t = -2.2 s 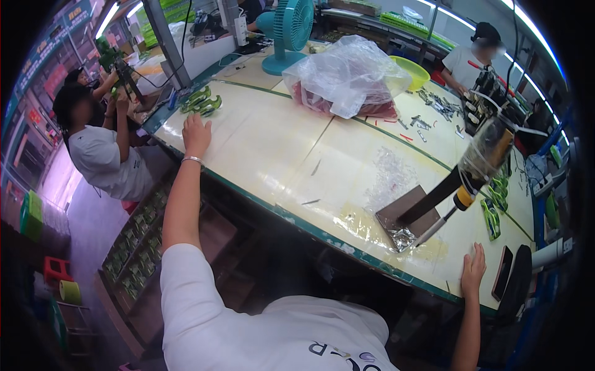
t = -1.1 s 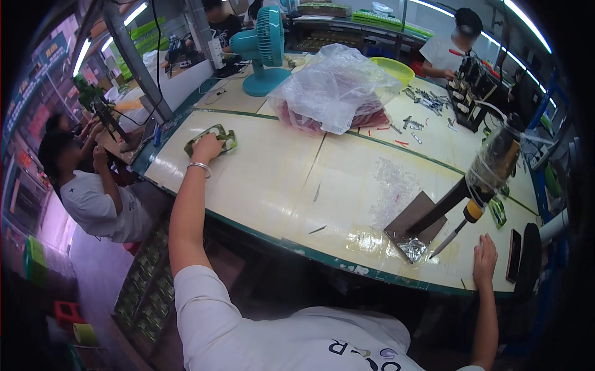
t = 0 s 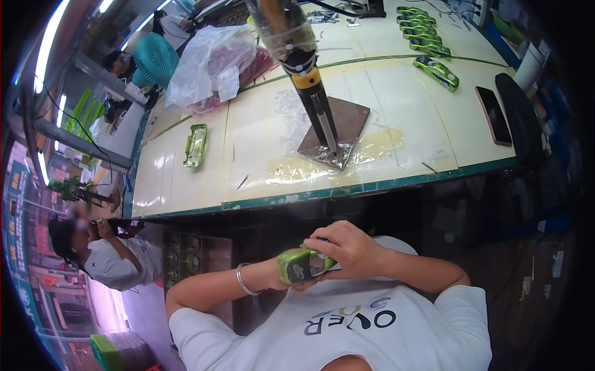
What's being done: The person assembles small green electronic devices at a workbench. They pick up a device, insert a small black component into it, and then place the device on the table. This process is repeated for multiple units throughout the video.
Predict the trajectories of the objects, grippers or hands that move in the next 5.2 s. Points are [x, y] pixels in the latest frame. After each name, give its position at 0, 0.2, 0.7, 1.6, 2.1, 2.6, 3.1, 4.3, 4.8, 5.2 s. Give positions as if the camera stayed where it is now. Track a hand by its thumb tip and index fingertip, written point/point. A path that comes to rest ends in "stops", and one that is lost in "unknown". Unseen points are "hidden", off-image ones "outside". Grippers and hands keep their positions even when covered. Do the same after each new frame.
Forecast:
green toy car shell: [306, 264] [329, 241] [366, 223] [377, 213] [374, 220] [372, 220] [370, 218] [331, 231] [322, 225] [341, 234]
left hand: [320, 268]/[319, 273] [315, 241]/[314, 252] [277, 139]/[275, 139] [279, 209]/[279, 195] [347, 232]/[349, 214] [344, 232]/[350, 215] [348, 234]/[344, 212] [297, 221]/[311, 207] [284, 216]/[298, 203] [309, 217]/[322, 214]
right hand: [327, 274]/[311, 245] [336, 265]/[333, 223] [359, 255]/[367, 213] [373, 244]/[379, 201] [376, 245]/[380, 201] [377, 243]/[380, 202] [368, 242]/[373, 204] [369, 122]/[370, 118] [386, 107]/[384, 102] [402, 121]/[397, 117]

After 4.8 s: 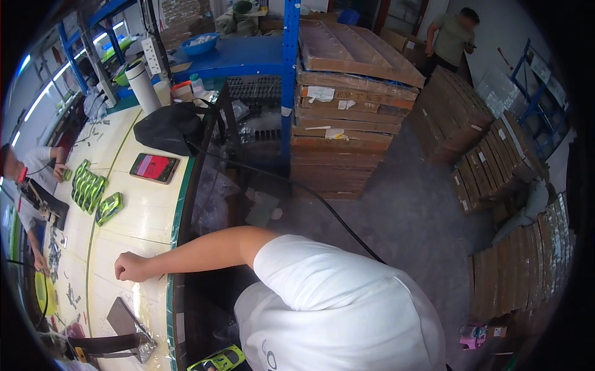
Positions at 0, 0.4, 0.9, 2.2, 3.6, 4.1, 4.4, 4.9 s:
green toy car shell: [217, 361] [206, 362] [168, 370] [169, 364] outside stops
left hand: outside outside/[195, 369] [199, 361]/[197, 350] [199, 362]/[195, 352] [171, 364]/[145, 344] [164, 364]/[144, 342] [154, 357]/[143, 341] [164, 356]/[145, 345]
right hand: [124, 277]/[120, 276] [130, 279]/[129, 279] [185, 327]/[181, 330] [221, 355]/[180, 348] [141, 322]/[145, 350] [137, 322]/[142, 349] [136, 315]/[140, 341] [141, 320]/[148, 346]

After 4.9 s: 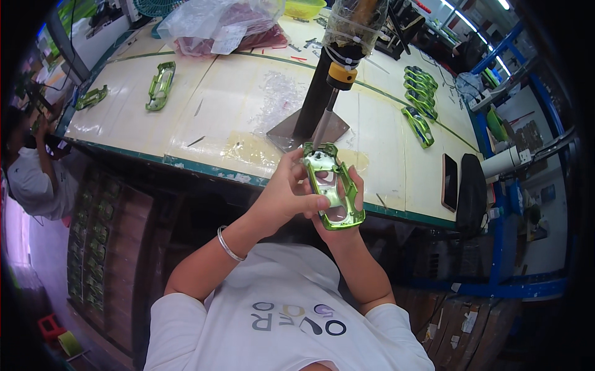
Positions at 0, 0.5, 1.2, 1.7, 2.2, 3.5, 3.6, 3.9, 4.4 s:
green toy car shell: [332, 186] [339, 181] [343, 178] [340, 178] [387, 186] [422, 130] stops
green toy car shell: [161, 86] [161, 86] [161, 86] [161, 86] [161, 86] [184, 142] [195, 156] [273, 215] [307, 235]
left hand: [329, 201]/[307, 153] [318, 243]/[297, 156] [323, 252]/[298, 156] [318, 253]/[294, 156] [256, 199]/[258, 177] [184, 160]/[183, 160] [189, 169]/[190, 170] [240, 147]/[241, 147] [200, 93]/[199, 93]
right hand: [352, 167]/[319, 165] [351, 159]/[316, 161] [351, 156]/[313, 160] [347, 157]/[312, 162] [400, 179]/[382, 170] [363, 197]/[376, 184] [333, 216]/[348, 201] [263, 241]/[279, 195] [293, 255]/[311, 218]

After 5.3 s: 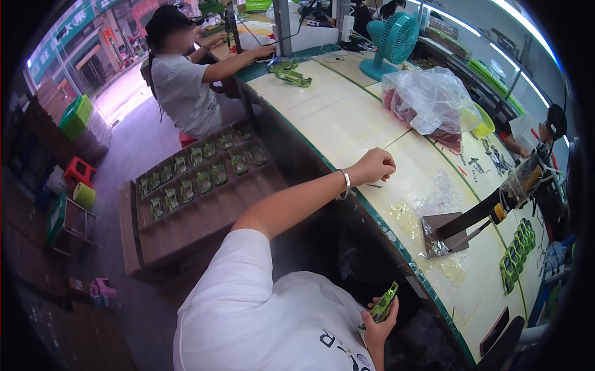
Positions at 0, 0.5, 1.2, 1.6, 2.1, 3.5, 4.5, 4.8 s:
green toy car shell: [381, 305] [384, 301] [388, 301] [392, 302] [407, 301] [413, 304] [404, 308] [405, 309]
left hand: [392, 171]/[393, 172] [367, 184]/[368, 183] [368, 195]/[364, 197] [369, 189]/[365, 185] [388, 280]/[397, 275] [380, 293]/[392, 288] [413, 195]/[413, 193] [404, 189]/[403, 189]
right hand: [362, 314]/[391, 293] [355, 314]/[386, 294] [355, 314]/[385, 293] [355, 315]/[386, 293] [376, 315]/[406, 291] [380, 314]/[403, 293] [375, 322]/[399, 297] [375, 323]/[401, 299]

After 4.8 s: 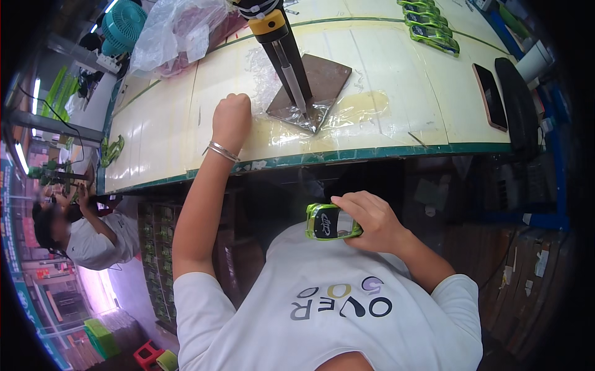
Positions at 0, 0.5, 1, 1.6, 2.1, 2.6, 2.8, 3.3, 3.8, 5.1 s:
green toy car shell: [333, 222] [340, 199] [332, 202] [334, 194] [320, 205] [324, 214] [331, 181] [329, 152] [330, 150] [333, 145]
left hand: [239, 108]/[240, 110] [280, 197]/[283, 180] [314, 224]/[310, 203] [325, 220]/[320, 191] [327, 229]/[307, 173] [325, 210]/[311, 176] [306, 201]/[312, 147] [321, 182]/[304, 116] [317, 174]/[307, 116] [327, 205]/[288, 127]
right hand: [350, 232]/[336, 199] [351, 219]/[345, 179] [345, 223]/[338, 180] [341, 219]/[342, 174] [324, 231]/[312, 202] [323, 235]/[317, 181] [344, 180]/[324, 143] [348, 139]/[326, 108] [348, 133]/[327, 106] [355, 113]/[315, 131]

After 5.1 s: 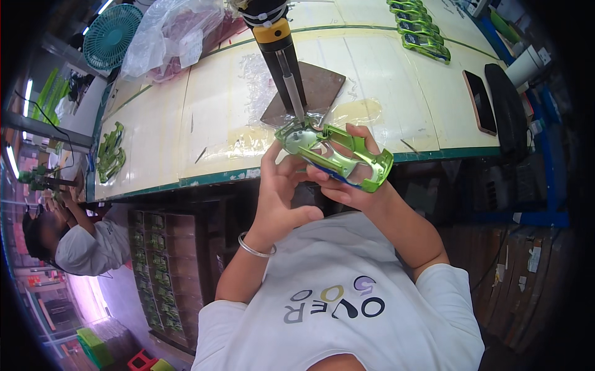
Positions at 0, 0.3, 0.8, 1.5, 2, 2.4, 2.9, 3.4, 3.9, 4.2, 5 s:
green toy car shell: [335, 155] [335, 146] [339, 146] [420, 123] [421, 55] [415, 36] [422, 38] stops
green toy car shell: hidden hidden hidden hidden [111, 168] [111, 168] [118, 162] [176, 185] [336, 216] [348, 215] [343, 217]
left hand: [325, 213]/[285, 136] [332, 223]/[284, 133] [335, 231]/[286, 135] [299, 207]/[286, 166] [232, 172]/[228, 162] [144, 168]/[138, 167] [123, 171]/[123, 169] [185, 187]/[196, 185] [253, 119]/[255, 115] [245, 107]/[247, 106] [242, 125]/[245, 120]
right hand: [351, 122]/[312, 140] [354, 118]/[318, 136] [357, 117]/[328, 137] [420, 120]/[405, 107] [431, 69]/[424, 54] [424, 50]/[417, 32] [423, 63]/[423, 49] [409, 127]/[412, 112] [333, 237]/[329, 194] [345, 234]/[343, 192] [342, 234]/[343, 190]

